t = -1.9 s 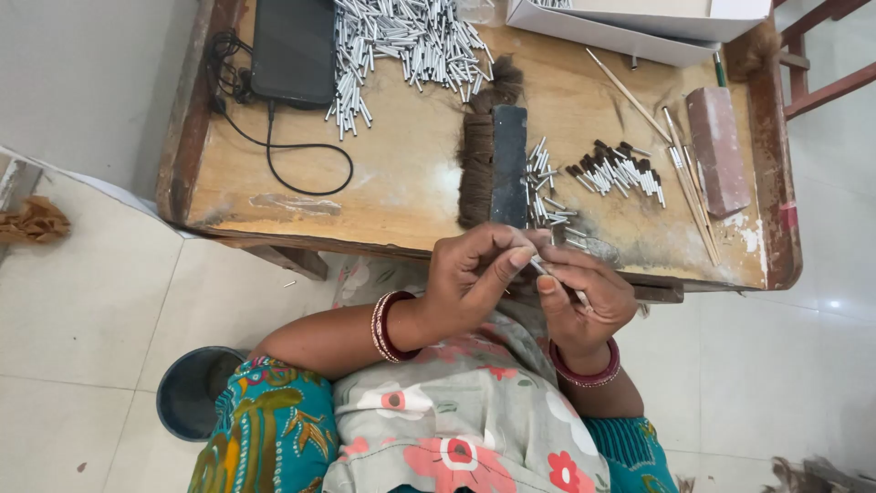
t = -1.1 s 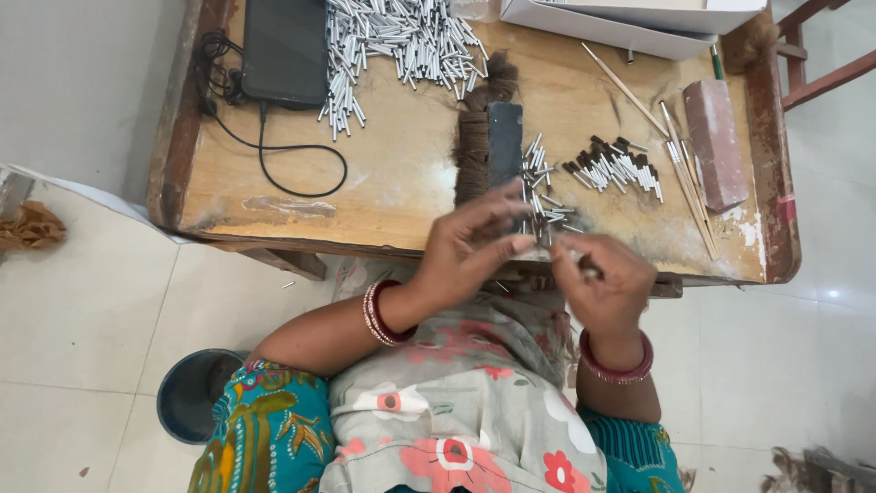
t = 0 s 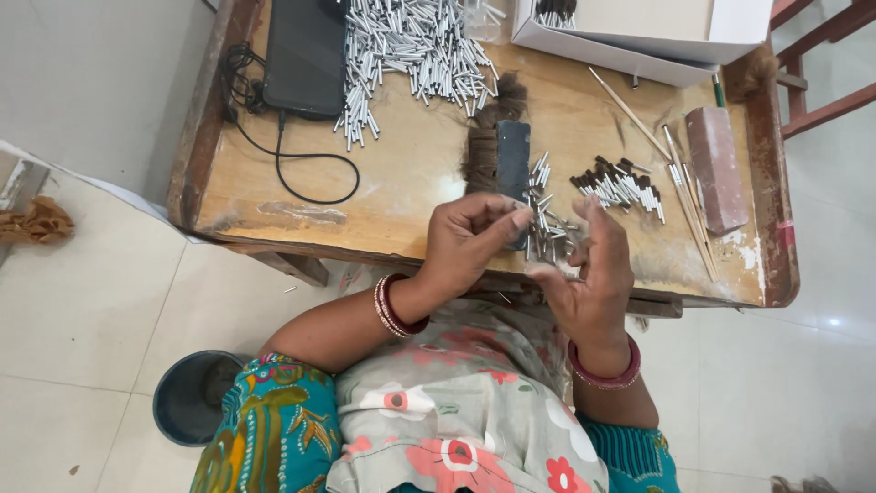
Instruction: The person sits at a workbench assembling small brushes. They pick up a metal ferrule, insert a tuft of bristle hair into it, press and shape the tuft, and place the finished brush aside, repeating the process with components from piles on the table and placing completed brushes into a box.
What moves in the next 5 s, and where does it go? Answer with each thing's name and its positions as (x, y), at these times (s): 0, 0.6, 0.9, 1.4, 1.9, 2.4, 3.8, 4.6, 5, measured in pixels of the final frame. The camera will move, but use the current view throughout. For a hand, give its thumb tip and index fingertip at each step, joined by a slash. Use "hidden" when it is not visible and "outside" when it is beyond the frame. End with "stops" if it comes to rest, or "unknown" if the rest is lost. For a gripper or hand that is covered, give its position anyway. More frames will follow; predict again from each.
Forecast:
thin wooden poking stick: (575, 242) (540, 247) (559, 273) (565, 295) (564, 281) (574, 210) (536, 248) (559, 279) (560, 292)
metal ferrule with bristles: (521, 205) (509, 214) (523, 241) (521, 251) (541, 257) hidden hidden hidden hidden
metal ferrule with bristles: hidden hidden hidden hidden hidden hidden (500, 217) (526, 249) (522, 254)
left hand: (519, 217)/(523, 214) (512, 225)/(512, 231) (526, 256)/(532, 251) (515, 254)/(521, 258) (532, 273)/(541, 273) (489, 201)/(486, 178) (501, 225)/(507, 220) (527, 265)/(531, 255) (512, 258)/(518, 258)
right hand: (540, 255)/(580, 212) (542, 248)/(547, 242) (542, 269)/(554, 255) (544, 286)/(554, 279) (539, 286)/(542, 281) (559, 211)/(565, 208) (539, 253)/(546, 244) (538, 273)/(547, 262) (539, 283)/(549, 276)

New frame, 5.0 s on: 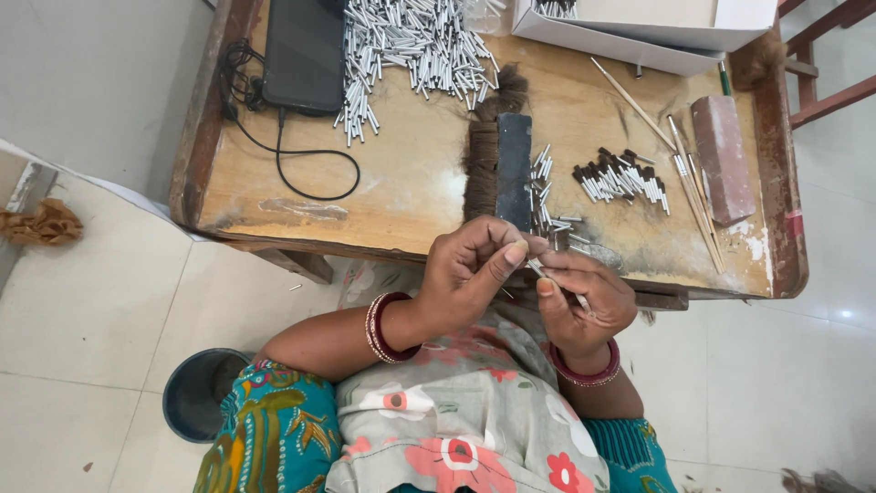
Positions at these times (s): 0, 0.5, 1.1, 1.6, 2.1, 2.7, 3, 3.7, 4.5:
thin wooden poking stick: (564, 286) (577, 293) (599, 206) (569, 241) (541, 248) (561, 275) (560, 281) (602, 245) (596, 248)
metal ferrule with bristles: hidden hidden hidden (509, 201) (502, 215) (528, 245) (517, 244) hidden hidden
left hand: (514, 253)/(520, 253) (534, 264)/(543, 258) (512, 201)/(512, 183) (507, 212)/(513, 207) (504, 224)/(510, 222) (527, 261)/(534, 252) (512, 249)/(523, 249) (523, 228)/(514, 184) (552, 247)/(551, 234)
right hand: (542, 278)/(553, 271) (542, 268)/(551, 261) (576, 203)/(591, 189) (556, 252)/(563, 235) (544, 252)/(557, 245) (538, 268)/(545, 254) (541, 275)/(546, 268) (588, 226)/(593, 222) (564, 234)/(578, 229)

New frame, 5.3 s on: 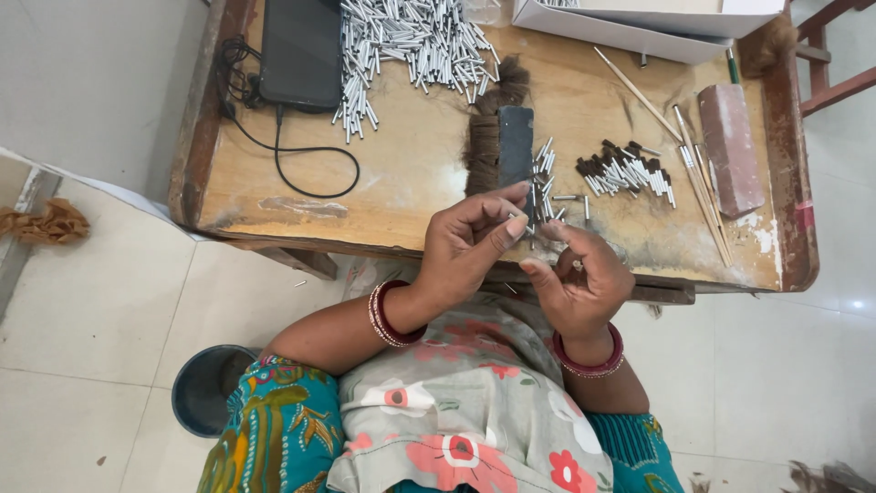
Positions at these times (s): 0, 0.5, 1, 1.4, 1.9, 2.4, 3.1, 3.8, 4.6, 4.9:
thin wooden poking stick: (576, 263) (555, 283) (562, 278) (561, 295) (562, 281) (525, 241) (524, 248) (554, 272) (556, 286) (534, 323)
metal ferrule with bristles: (517, 215) (497, 214) (514, 232) (519, 236) (514, 238) (487, 206) (492, 219) (513, 240) (509, 246) (509, 233)
left hand: (515, 226)/(522, 220) (494, 219)/(497, 208) (513, 236)/(524, 233) (513, 239)/(527, 236) (513, 243)/(519, 247) (485, 218)/(492, 210) (500, 230)/(507, 232) (512, 258)/(519, 247) (499, 249)/(508, 248) (510, 247)/(514, 256)
right hand: (529, 254)/(557, 229) (541, 278)/(544, 267) (526, 245)/(541, 245) (528, 246)/(541, 248) (523, 250)/(537, 247) (531, 246)/(540, 242) (527, 248)/(535, 244) (534, 270)/(542, 261) (529, 273)/(539, 266) (510, 294)/(516, 293)

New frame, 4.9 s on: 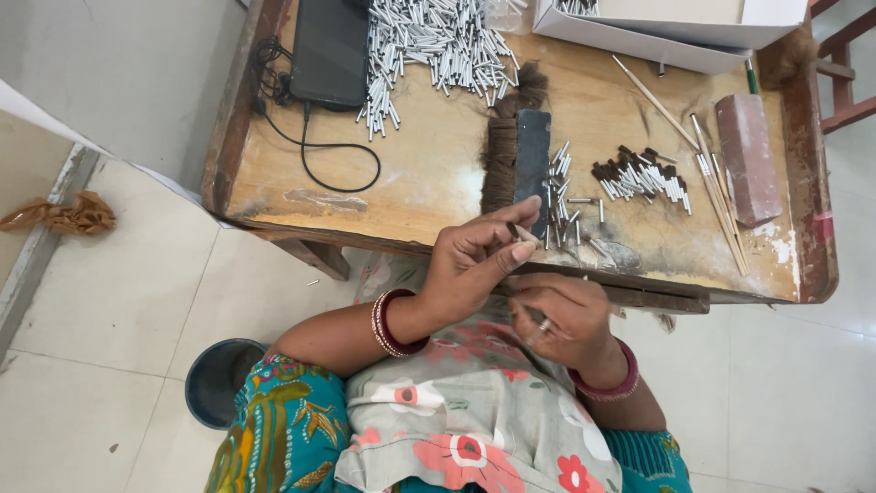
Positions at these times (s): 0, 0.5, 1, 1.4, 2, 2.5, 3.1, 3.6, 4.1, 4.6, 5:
thin wooden poking stick: (545, 325) (644, 206) (609, 265) (586, 267) (548, 248) (580, 285) (574, 339) (610, 200) (602, 278) (569, 292) (545, 245)
metal ferrule with bristles: hidden hidden (564, 245) (519, 211) (522, 220) (541, 246) (541, 250) hidden hidden hidden hidden
metal ferrule with bristles: hidden hidden hidden hidden hidden hidden hidden hidden (556, 248) (546, 243) (515, 210)
left hand: (523, 248)/(527, 257) (498, 187)/(496, 160) (544, 245)/(551, 240) (521, 223)/(528, 220) (527, 231)/(529, 234) (538, 264)/(545, 254) (540, 270)/(543, 274) (502, 184)/(500, 160) (550, 244)/(559, 247) (536, 248)/(547, 246) (510, 221)/(514, 214)
right hand: (522, 295)/(527, 294) (625, 199)/(639, 191) (574, 255)/(590, 249) (584, 277)/(591, 229) (554, 249)/(561, 248) (559, 276)/(566, 267) (542, 294)/(552, 293) (592, 194)/(600, 188) (557, 260)/(575, 255) (547, 261)/(571, 250) (554, 251)/(563, 246)

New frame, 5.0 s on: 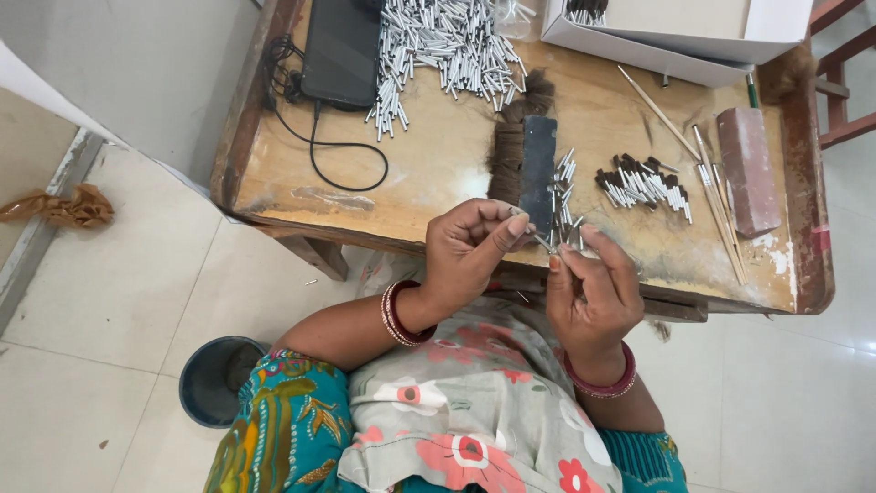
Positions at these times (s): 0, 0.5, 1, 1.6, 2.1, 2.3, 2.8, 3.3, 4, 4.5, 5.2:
thin wooden poking stick: (549, 248) (546, 255) (569, 295) (560, 338) (629, 237) (613, 251) (608, 279) (541, 245) (541, 250) (546, 252) (574, 287)
metal ferrule with bristles: (517, 214) (516, 227) (530, 252) (534, 263) (570, 210) (586, 187) stops
metal ferrule with bristles: hidden hidden hidden hidden hidden hidden (564, 254) (495, 197) (499, 209) (500, 210) (538, 255)
left hand: (515, 224)/(518, 217) (520, 236)/(521, 236) (531, 258)/(535, 261) (535, 267)/(531, 271) (502, 193)/(499, 168) (503, 196)/(499, 176) (548, 273)/(553, 258) (494, 207)/(497, 204) (504, 218)/(511, 215) (501, 215)/(509, 215) (541, 270)/(541, 259)
right hand: (557, 254)/(567, 249) (546, 254)/(558, 251) (548, 283)/(560, 274) (535, 301)/(543, 299) (623, 228)/(628, 218) (604, 256)/(612, 254) (552, 272)/(571, 255) (555, 258)/(566, 246) (552, 260)/(561, 250) (561, 264)/(569, 258) (550, 279)/(558, 269)

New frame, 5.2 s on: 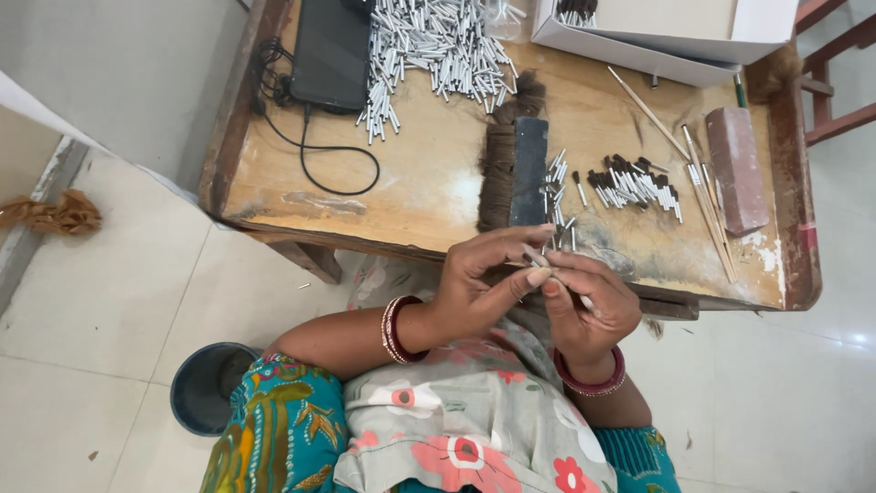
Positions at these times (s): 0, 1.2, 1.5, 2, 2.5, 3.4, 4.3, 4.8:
thin wooden poking stick: (569, 286) (634, 214) (578, 179) (579, 194) (581, 292) (548, 236) (562, 257) (564, 279)
metal ferrule with bristles: hidden hidden hidden hidden (544, 243) (502, 200) (483, 194) (522, 239)
left hand: (537, 269)/(536, 259) (501, 193)/(491, 161) (494, 191)/(488, 173) (493, 192)/(488, 176) (532, 251)/(539, 244) (498, 206)/(503, 204) (488, 203)/(488, 204) (521, 244)/(524, 245)
right hand: (546, 279)/(554, 269) (621, 207)/(627, 200) (572, 187)/(583, 187) (576, 208)/(587, 208) (551, 267)/(566, 258) (558, 252)/(564, 240) (544, 251)/(566, 241) (544, 268)/(552, 261)

